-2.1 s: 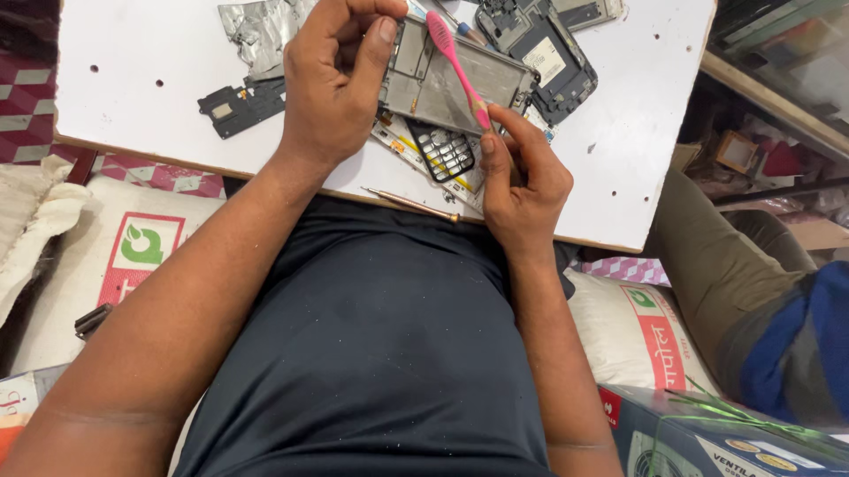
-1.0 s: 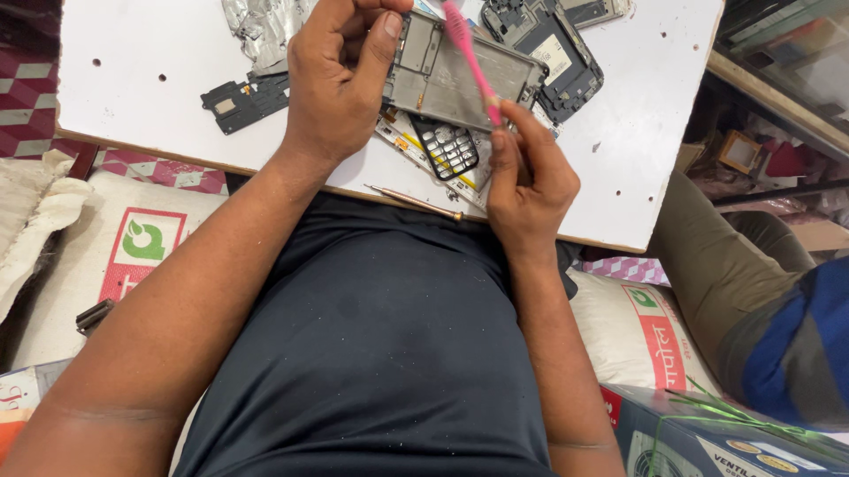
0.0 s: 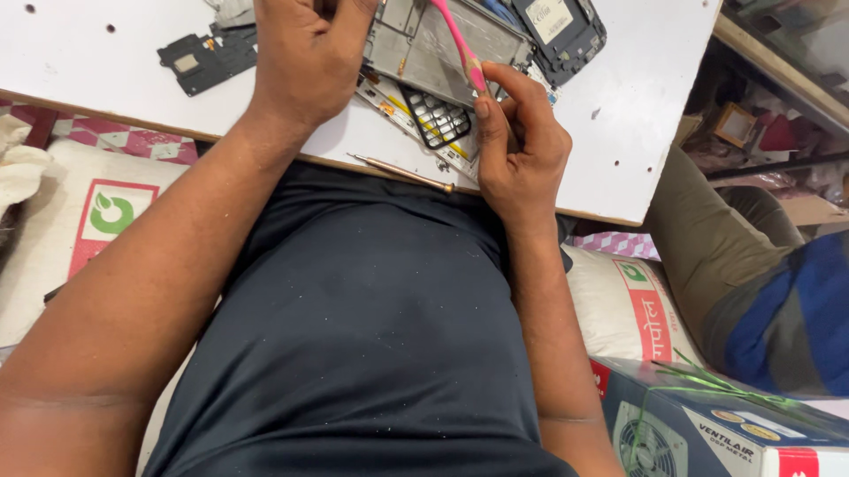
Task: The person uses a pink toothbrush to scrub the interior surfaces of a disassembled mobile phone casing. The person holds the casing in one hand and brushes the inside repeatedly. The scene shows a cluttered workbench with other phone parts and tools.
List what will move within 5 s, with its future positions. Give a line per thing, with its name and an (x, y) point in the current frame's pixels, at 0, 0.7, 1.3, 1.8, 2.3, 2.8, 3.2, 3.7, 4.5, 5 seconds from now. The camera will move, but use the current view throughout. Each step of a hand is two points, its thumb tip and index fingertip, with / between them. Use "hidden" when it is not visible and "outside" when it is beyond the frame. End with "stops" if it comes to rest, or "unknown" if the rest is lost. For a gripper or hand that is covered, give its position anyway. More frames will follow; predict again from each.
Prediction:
pink toothbrush: (463, 48) (463, 44) (458, 45) (472, 51) (498, 22) (460, 29) (433, 43) (496, 23) (458, 39) (485, 37)
gray metal phone casing: (442, 44) (445, 38) (437, 43) (438, 39) (438, 35) (439, 31) (449, 31) (464, 28) (460, 42) (462, 33)
right hand: (480, 97)/(490, 67) (481, 99)/(493, 68) (478, 102)/(489, 70) (487, 95)/(499, 65) (508, 73)/(515, 49) (482, 91)/(496, 58) (467, 103)/(479, 64) (486, 96)/(502, 56) (479, 100)/(494, 65) (487, 100)/(503, 66)

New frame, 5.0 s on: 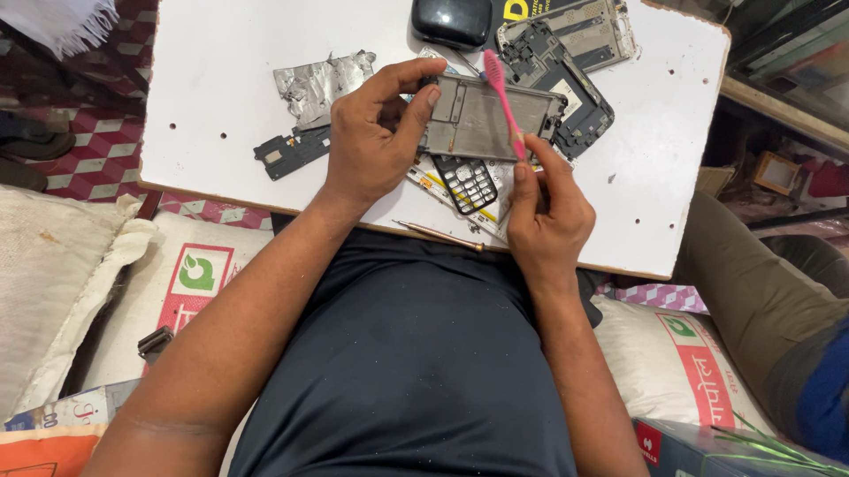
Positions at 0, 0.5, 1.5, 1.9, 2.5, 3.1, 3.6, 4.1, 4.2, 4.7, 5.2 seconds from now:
pink toothbrush: (509, 117) (501, 117) (518, 110) (493, 119) (490, 118) (503, 110) (496, 112) stops
gray metal phone casing: (488, 118) (489, 118) (488, 117) (486, 115) (487, 115) (485, 116) (470, 124) stops
left hand: (436, 95)/(439, 64) (435, 94)/(438, 63) (433, 91)/(435, 63) (433, 91)/(435, 63) (432, 91)/(434, 61) (430, 89)/(433, 61) (424, 92)/(432, 78) (425, 93)/(433, 79) (426, 92)/(434, 79) (427, 91)/(434, 77) (426, 91)/(426, 85)

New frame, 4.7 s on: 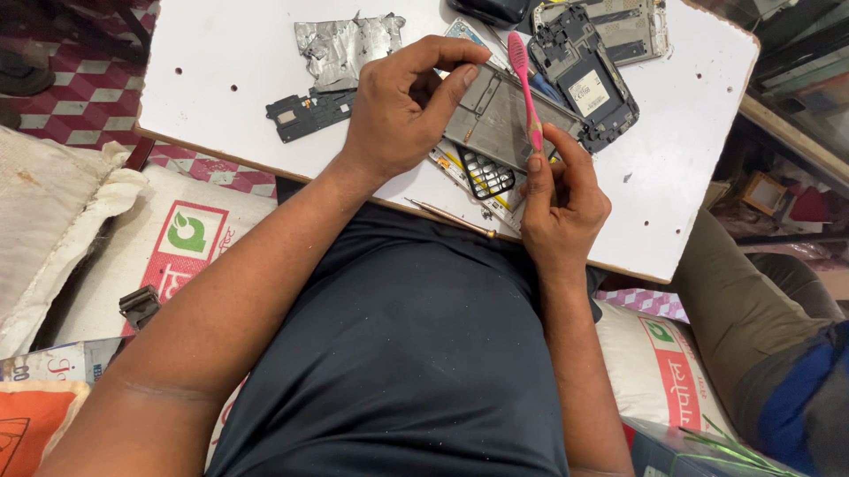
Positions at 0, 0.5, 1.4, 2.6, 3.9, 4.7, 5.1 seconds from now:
pink toothbrush: (529, 102) (528, 107) (517, 105) (509, 110) stops
left hand: (471, 71)/(481, 57) (467, 71)/(467, 65) (465, 64)/(466, 55) (461, 63)/(456, 72) (462, 64)/(463, 62) stops
right hand: (534, 155)/(548, 129) (534, 152)/(544, 128) (523, 156)/(536, 123) (515, 157)/(528, 126) stops

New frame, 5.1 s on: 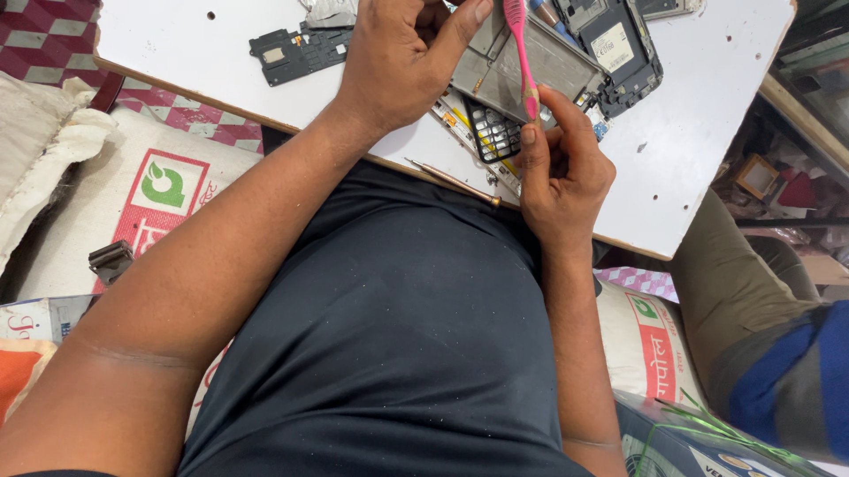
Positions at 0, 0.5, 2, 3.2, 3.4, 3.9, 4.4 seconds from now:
pink toothbrush: (525, 69) (525, 68) (543, 65) (524, 69) stops

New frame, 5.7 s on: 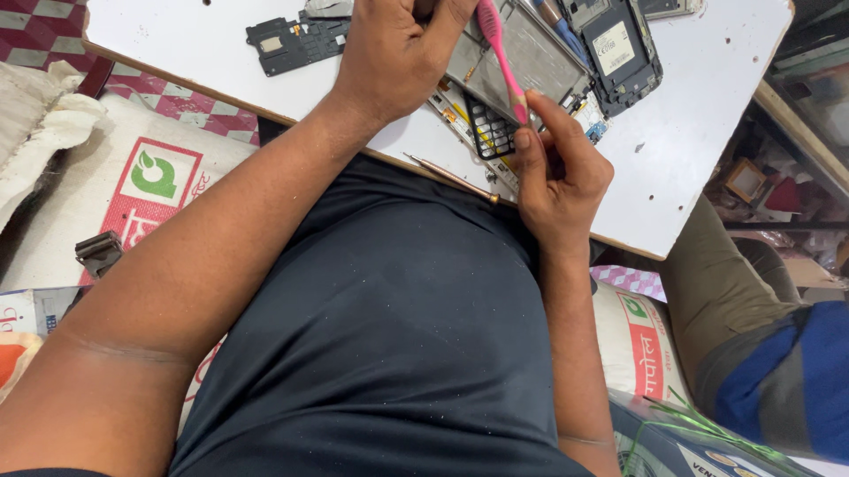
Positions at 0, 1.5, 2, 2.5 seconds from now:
pink toothbrush: (507, 72) (518, 67) (522, 64) (509, 68)

